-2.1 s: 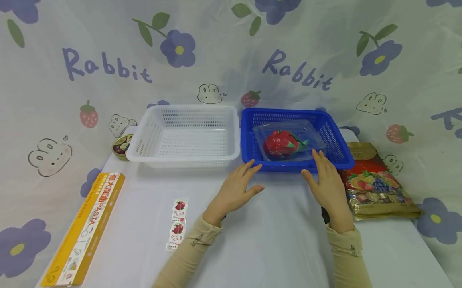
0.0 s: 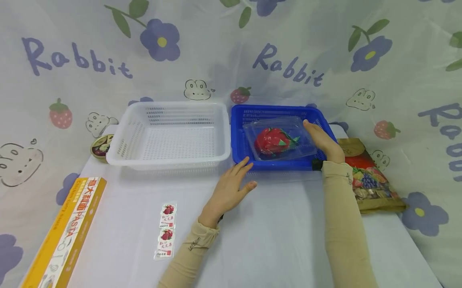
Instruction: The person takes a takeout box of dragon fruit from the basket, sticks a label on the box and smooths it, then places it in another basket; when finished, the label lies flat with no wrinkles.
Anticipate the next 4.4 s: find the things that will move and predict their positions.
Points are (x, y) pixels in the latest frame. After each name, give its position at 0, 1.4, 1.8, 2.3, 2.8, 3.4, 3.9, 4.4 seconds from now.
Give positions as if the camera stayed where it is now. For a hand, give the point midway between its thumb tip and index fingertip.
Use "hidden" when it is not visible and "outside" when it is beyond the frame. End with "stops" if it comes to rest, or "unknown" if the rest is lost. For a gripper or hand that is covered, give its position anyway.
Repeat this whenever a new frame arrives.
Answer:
right hand: (303, 120) (302, 131) (302, 134) (302, 136) (300, 134) (300, 134) (302, 133) (306, 134)

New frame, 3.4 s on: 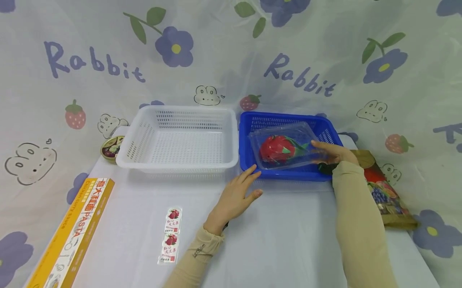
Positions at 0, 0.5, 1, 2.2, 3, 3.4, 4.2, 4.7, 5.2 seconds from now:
clear plastic box of dragon fruit: (285, 146) (286, 144) (287, 144) (295, 136) (284, 134) (277, 136) (263, 145) (252, 156) (245, 166)
left hand: (258, 182) (258, 182) (258, 179) (261, 143) (248, 134) (239, 136) (225, 145) (214, 158) (205, 169)
right hand: (309, 143) (311, 142) (315, 143) (330, 137) (323, 133) (317, 137) (301, 148) (291, 159) (282, 170)

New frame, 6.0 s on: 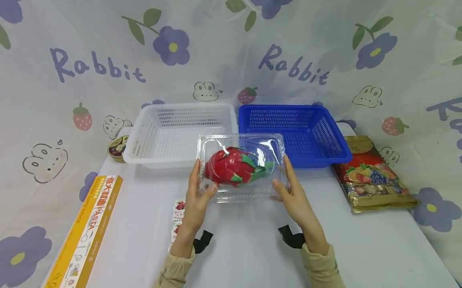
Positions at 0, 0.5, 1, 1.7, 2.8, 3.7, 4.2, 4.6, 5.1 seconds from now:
clear plastic box of dragon fruit: (241, 167) (241, 179) (242, 186) (243, 194) (242, 202) stops
left hand: (202, 173) (201, 187) (200, 195) (202, 201) (203, 207) stops
right hand: (276, 168) (277, 181) (277, 189) (276, 197) (275, 203) stops

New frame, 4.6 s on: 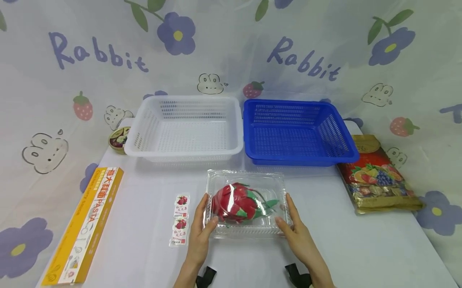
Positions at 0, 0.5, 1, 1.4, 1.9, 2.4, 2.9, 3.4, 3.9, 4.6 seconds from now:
white label backing strip: (180, 219) (180, 219) (180, 219) (180, 219) (175, 218) (178, 217) (182, 210) (183, 200) (209, 208) (246, 213)
dragon fruit label sticker: (179, 231) (179, 231) hidden hidden hidden hidden hidden (198, 212) (219, 216) (245, 220)
left hand: (207, 207) (207, 207) (190, 207) (175, 207) (171, 221) (174, 220) (177, 212) (186, 207) (210, 208) (238, 213)

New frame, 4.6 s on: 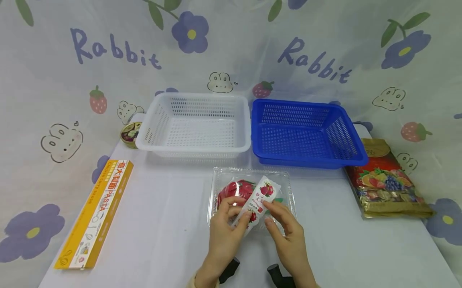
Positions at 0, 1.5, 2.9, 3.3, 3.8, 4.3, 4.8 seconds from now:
white label backing strip: (257, 205) (261, 208) (258, 209) (253, 203) (258, 206) (239, 195) (225, 189)
dragon fruit label sticker: (250, 217) hidden hidden (247, 227) (251, 231) (241, 226) (241, 229)
left hand: (245, 210) (256, 223) (249, 218) (245, 216) (250, 221) (231, 207) (216, 201)
right hand: (261, 212) (259, 219) (253, 224) (249, 220) (251, 224) (246, 232) (250, 231)

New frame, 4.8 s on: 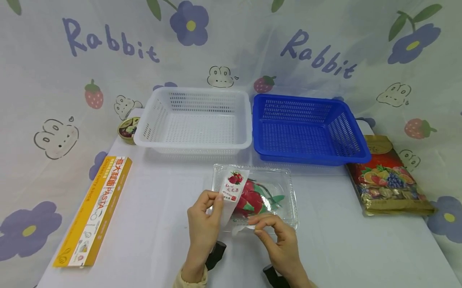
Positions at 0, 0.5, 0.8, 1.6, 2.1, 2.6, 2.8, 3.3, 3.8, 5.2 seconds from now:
white label backing strip: (230, 198) (215, 197) (202, 196) (194, 204) (204, 204) stops
dragon fruit label sticker: (243, 229) (253, 233) (254, 233) (253, 235) (257, 235) (259, 233) (262, 231) (271, 221) (271, 208) (258, 192)
left hand: (217, 200) (200, 197) (187, 196) (179, 196) (178, 196) (180, 197) (183, 197) (193, 196) (219, 205) (280, 231)
right hand: (252, 231) (256, 227) (256, 228) (254, 230) (257, 230) (260, 228) (263, 226) (271, 217) (274, 202) (256, 183)

